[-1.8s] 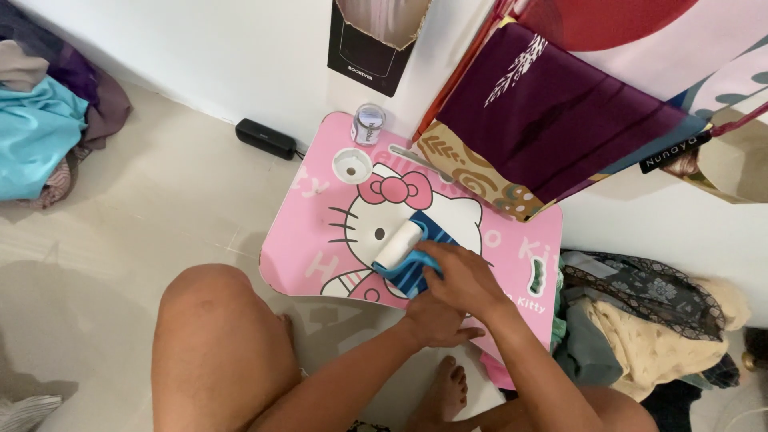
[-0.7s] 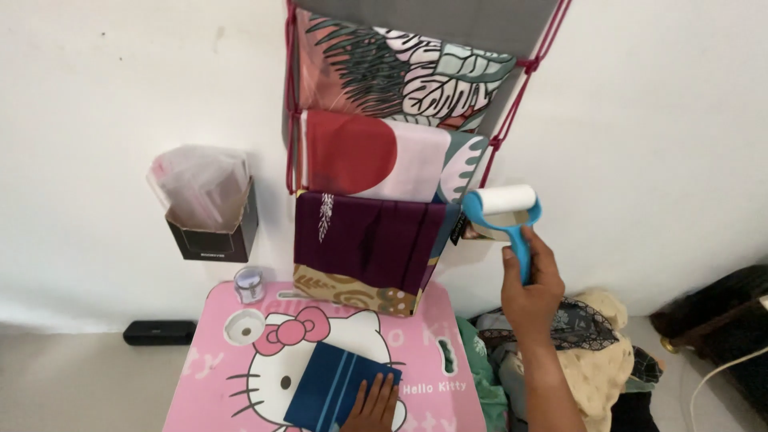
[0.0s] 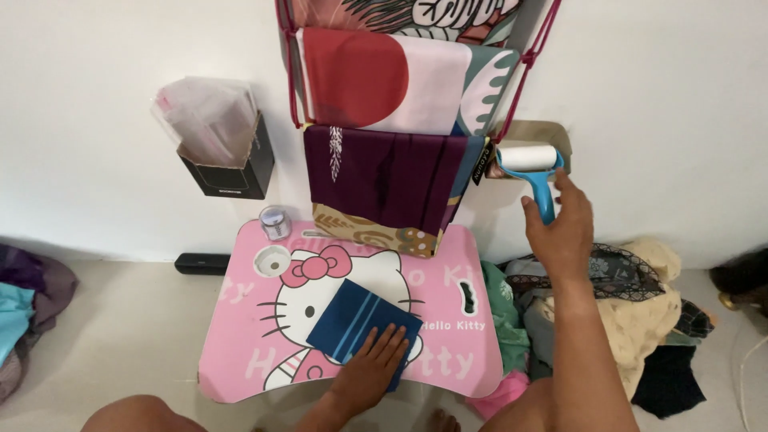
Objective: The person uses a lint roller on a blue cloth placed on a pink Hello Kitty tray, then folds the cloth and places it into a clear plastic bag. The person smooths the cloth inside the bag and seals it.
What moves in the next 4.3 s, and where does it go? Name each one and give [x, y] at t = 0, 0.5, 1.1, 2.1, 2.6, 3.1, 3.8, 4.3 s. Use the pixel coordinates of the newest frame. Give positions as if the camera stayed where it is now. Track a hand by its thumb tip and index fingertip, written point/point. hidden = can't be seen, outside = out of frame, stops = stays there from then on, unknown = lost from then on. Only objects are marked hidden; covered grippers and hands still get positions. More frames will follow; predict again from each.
blue-handled lint roller: [534, 172] [545, 175] [545, 175] [545, 175] [545, 175] [545, 175] [548, 184] [566, 192]
folded blue floral cloth: [364, 331] [400, 322] [377, 311] [399, 313] [402, 315] [396, 310] [370, 326] [386, 324]
left hand: [392, 371]/[408, 342] [404, 330]/[418, 313] [329, 283]/[347, 280] [363, 293]/[353, 279] [359, 294]/[358, 291] [355, 296]/[355, 289] [414, 363]/[414, 341] [419, 410]/[416, 352]
right hand: [527, 200]/[562, 170] [439, 275]/[429, 257] [423, 315]/[414, 294] [429, 295]/[435, 291] [430, 286]/[437, 281] [415, 306]/[413, 295] [538, 217]/[564, 187] [571, 235]/[585, 206]

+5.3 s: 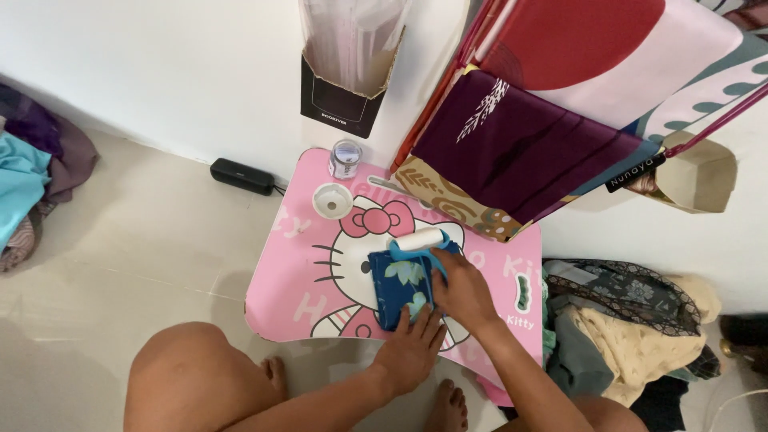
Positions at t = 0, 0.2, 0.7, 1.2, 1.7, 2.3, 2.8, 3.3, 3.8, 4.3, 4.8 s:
blue-handled lint roller: [424, 251] [445, 240] [438, 264] [480, 265] [402, 270] [418, 281] [405, 277] [388, 264] [415, 284] [416, 282] [465, 280]
folded blue floral cloth: [412, 286] [419, 283] [416, 282] [414, 283] [399, 283] [402, 281] [404, 275] stops
left hand: [435, 357]/[445, 326] [423, 368]/[436, 326] [411, 302]/[402, 265] [413, 312]/[406, 265] [451, 365]/[452, 312] [446, 366]/[455, 316] [442, 362]/[454, 316] [435, 342]/[436, 299] [377, 292]/[381, 259] stops
right hand: [435, 270]/[432, 247] [466, 261]/[458, 236] [469, 277]/[448, 262] [516, 281]/[495, 265] [433, 282]/[412, 267] [449, 293]/[426, 278] [438, 287]/[414, 272] [419, 276]/[397, 259] [442, 297]/[427, 285] [444, 292]/[428, 282] [493, 292]/[479, 279]

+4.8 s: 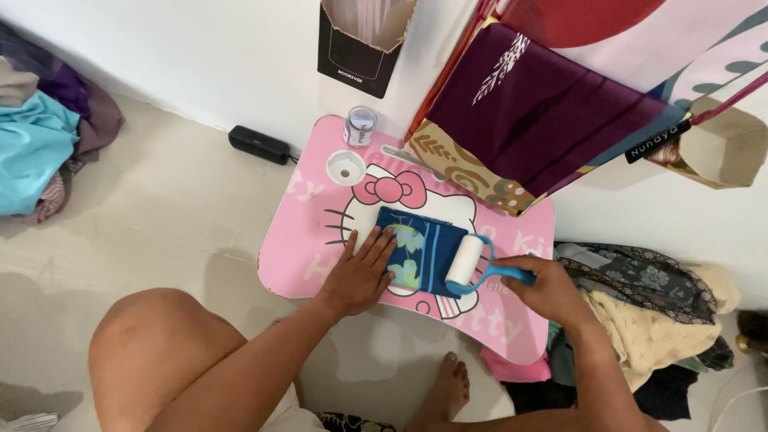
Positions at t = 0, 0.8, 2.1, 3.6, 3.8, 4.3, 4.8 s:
blue-handled lint roller: [479, 265] [435, 246] [418, 249] [453, 237] [455, 236] [420, 233] [414, 241]
folded blue floral cloth: [420, 253] [422, 264] [426, 270] stops
left hand: [394, 273]/[395, 241] [428, 338]/[438, 296] [419, 345]/[440, 318] [434, 344]/[445, 288] [434, 344]/[444, 289] [432, 345]/[442, 299] [436, 347]/[444, 308]
right hand: [506, 278]/[493, 264] [443, 266]/[438, 247] [423, 271]/[426, 267] [460, 252]/[459, 238] [462, 252]/[460, 237] [427, 252]/[426, 234] [421, 260]/[420, 245]

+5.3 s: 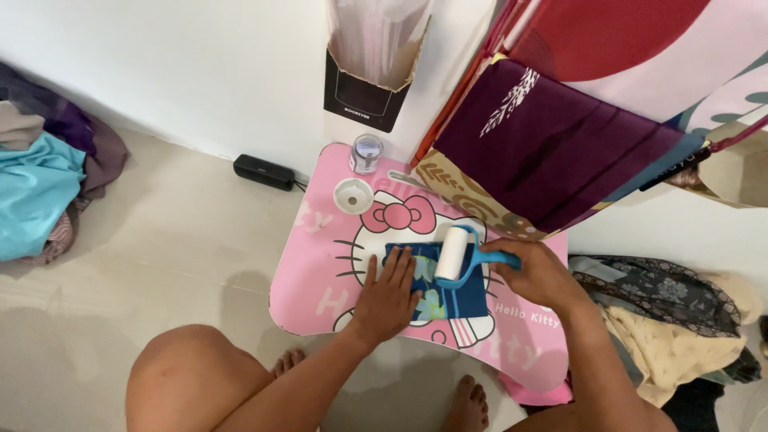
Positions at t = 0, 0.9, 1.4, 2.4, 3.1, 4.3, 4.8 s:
blue-handled lint roller: [467, 256] [454, 259] [483, 253] [424, 267] [471, 261] [459, 269] [457, 246]
left hand: [419, 291]/[414, 261] [414, 287]/[412, 253] [415, 287]/[411, 253] [451, 366]/[457, 323] [446, 367]/[457, 321] [436, 363]/[447, 316] [434, 358]/[450, 313]
right hand: [493, 262]/[479, 248] [476, 261]/[466, 251] [505, 257]/[497, 243] [448, 270]/[435, 254] [494, 265]/[484, 249] [474, 283]/[474, 268] [466, 259]/[467, 249]

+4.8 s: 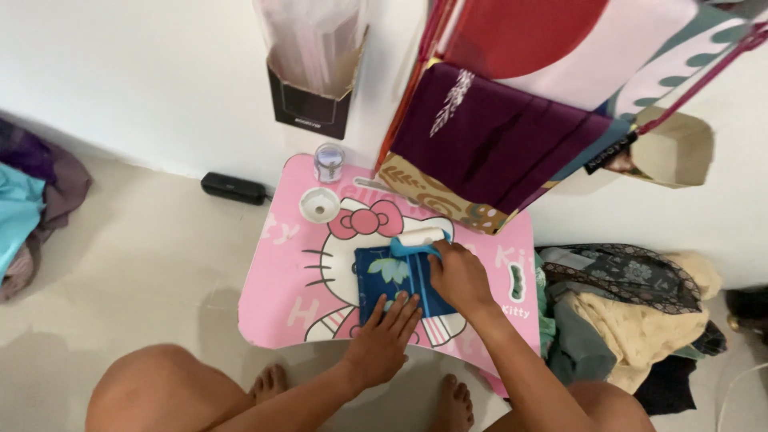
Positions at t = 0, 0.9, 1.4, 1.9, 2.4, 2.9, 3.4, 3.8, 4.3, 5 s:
blue-handled lint roller: [424, 245] [682, 191] [675, 186] stops
folded blue floral cloth: [404, 283] [379, 286] [402, 295] [402, 297] [417, 300] [424, 299] [420, 298] [418, 306] [420, 292] [420, 292]
left hand: [410, 356]/[422, 310] [383, 306]/[385, 296] [421, 350]/[401, 289] [381, 297]/[367, 265] [398, 326]/[381, 318] [391, 323]/[381, 309] [390, 315]/[377, 297] [377, 294]/[394, 279] [339, 220]/[351, 213] [335, 160]/[328, 161]
right hand: [432, 257]/[433, 247] [686, 219]/[702, 204] [756, 285]/outside [454, 351]/[439, 334] [442, 306]/[447, 283] [383, 357]/[396, 300] [485, 283]/[460, 283] [619, 270]/[620, 299] [632, 257]/[618, 257] [606, 230]/[587, 221]

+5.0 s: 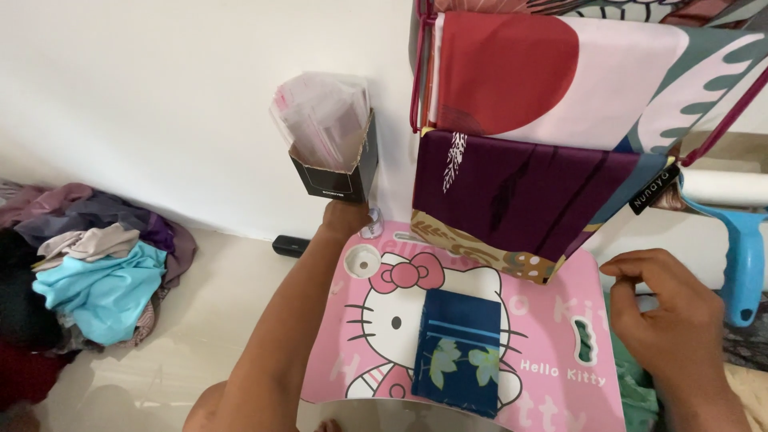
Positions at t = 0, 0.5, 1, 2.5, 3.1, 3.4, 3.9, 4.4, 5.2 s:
folded blue floral cloth: [458, 352] [458, 352] [458, 352] [467, 337] [465, 342] [454, 338] [454, 337] stops
small white printed label: hidden hidden [373, 219] [464, 317] [481, 321] [495, 353] [448, 317] stops
left hand: [370, 218]/[365, 219] [363, 212]/[361, 218] [364, 211]/[361, 220] [481, 425]/[493, 373] [446, 420]/[463, 374] [427, 358]/[425, 334] [421, 329]/[419, 315] [434, 342]/[433, 319] [435, 344]/[434, 323]
right hand: [633, 282]/[607, 273] [616, 282]/[590, 276] [583, 273]/[562, 267] [475, 311]/[479, 312] [493, 315]/[500, 319] [509, 350]/[510, 347] [464, 314]/[462, 312] [460, 311]/[461, 310] [442, 383]/[440, 323]

